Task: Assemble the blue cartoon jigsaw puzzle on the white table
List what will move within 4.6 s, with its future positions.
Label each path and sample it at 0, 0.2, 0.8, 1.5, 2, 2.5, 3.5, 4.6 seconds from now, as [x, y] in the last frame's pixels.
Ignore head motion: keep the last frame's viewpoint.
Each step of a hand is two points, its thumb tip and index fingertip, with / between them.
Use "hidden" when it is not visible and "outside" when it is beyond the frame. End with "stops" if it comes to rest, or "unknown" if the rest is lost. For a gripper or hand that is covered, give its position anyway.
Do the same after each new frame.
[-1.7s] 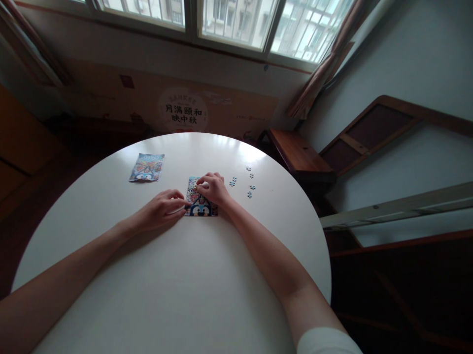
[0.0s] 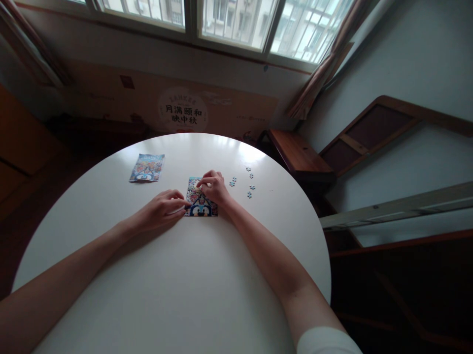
right hand: [202, 184]/[195, 188] [202, 185]/[196, 189] [202, 184]/[196, 189] [202, 185]/[195, 189] [201, 185]/[196, 189] [211, 177]/[204, 180] stops

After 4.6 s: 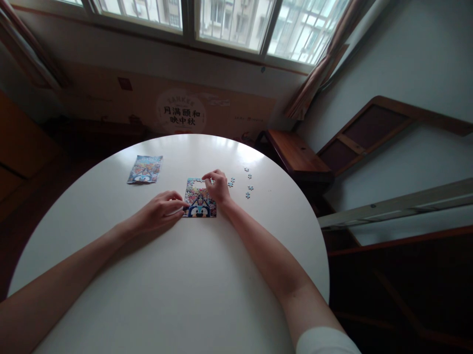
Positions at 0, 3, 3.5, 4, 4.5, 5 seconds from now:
right hand: [208, 178]/[201, 180] [248, 178]/[246, 187] [248, 178]/[246, 187] [251, 177]/[249, 186] [249, 186]/[247, 187] [250, 198]/[251, 194]

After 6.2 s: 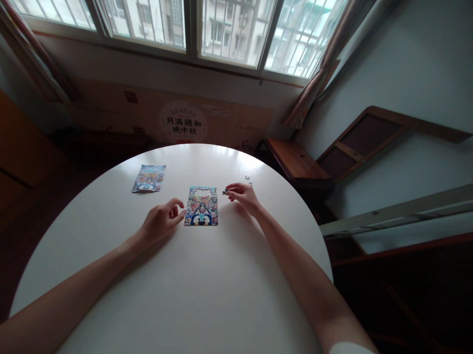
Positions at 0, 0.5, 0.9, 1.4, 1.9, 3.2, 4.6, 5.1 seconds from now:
left hand: [186, 212]/[183, 210] [187, 213]/[181, 220] [187, 214]/[185, 214] [186, 214]/[182, 213] [183, 209]/[178, 221] [187, 218]/[174, 226] stops

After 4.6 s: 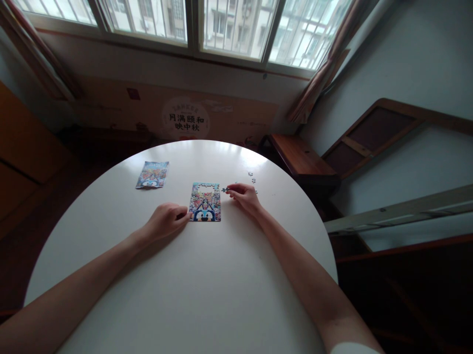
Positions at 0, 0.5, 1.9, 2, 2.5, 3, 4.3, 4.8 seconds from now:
small blue jigsaw piece: [224, 190] [224, 190] [203, 184] [203, 186] [201, 188] stops
right hand: [228, 191]/[227, 188] [227, 192]/[228, 188] [206, 185]/[205, 183] [207, 187]/[205, 185] [203, 188]/[201, 186] [203, 190]/[201, 188] [210, 187]/[202, 187] [207, 190]/[201, 191]

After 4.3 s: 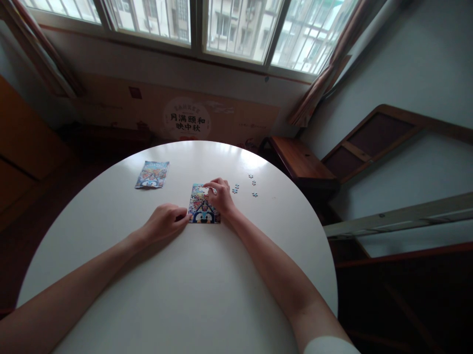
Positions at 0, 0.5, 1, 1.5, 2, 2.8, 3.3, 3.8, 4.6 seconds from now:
right hand: [210, 189]/[202, 188] [207, 192]/[201, 193] [207, 192]/[201, 193] [207, 192]/[201, 193] [207, 192]/[201, 193] [207, 192]/[201, 193] [223, 179]/[215, 178] [259, 178]/[257, 180] [259, 182]/[255, 180]

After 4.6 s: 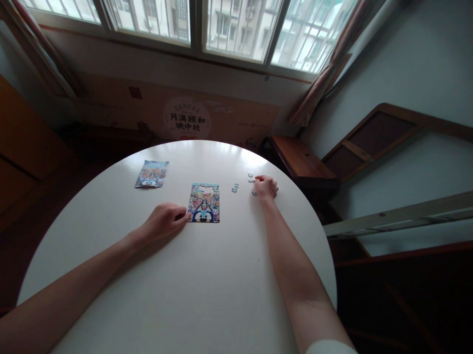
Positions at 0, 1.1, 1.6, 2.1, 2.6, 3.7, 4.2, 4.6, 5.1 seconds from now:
small blue jigsaw piece: [234, 190] [234, 190] [234, 190] [234, 190] [234, 190] [233, 192] [232, 192] [231, 194] [216, 187]
right hand: [258, 181]/[255, 179] [252, 181]/[251, 180] [240, 187]/[236, 184] [249, 185]/[249, 179] [250, 183]/[248, 179] [234, 194]/[233, 191] [234, 196]/[232, 192] [233, 197]/[230, 193] [216, 189]/[217, 187]

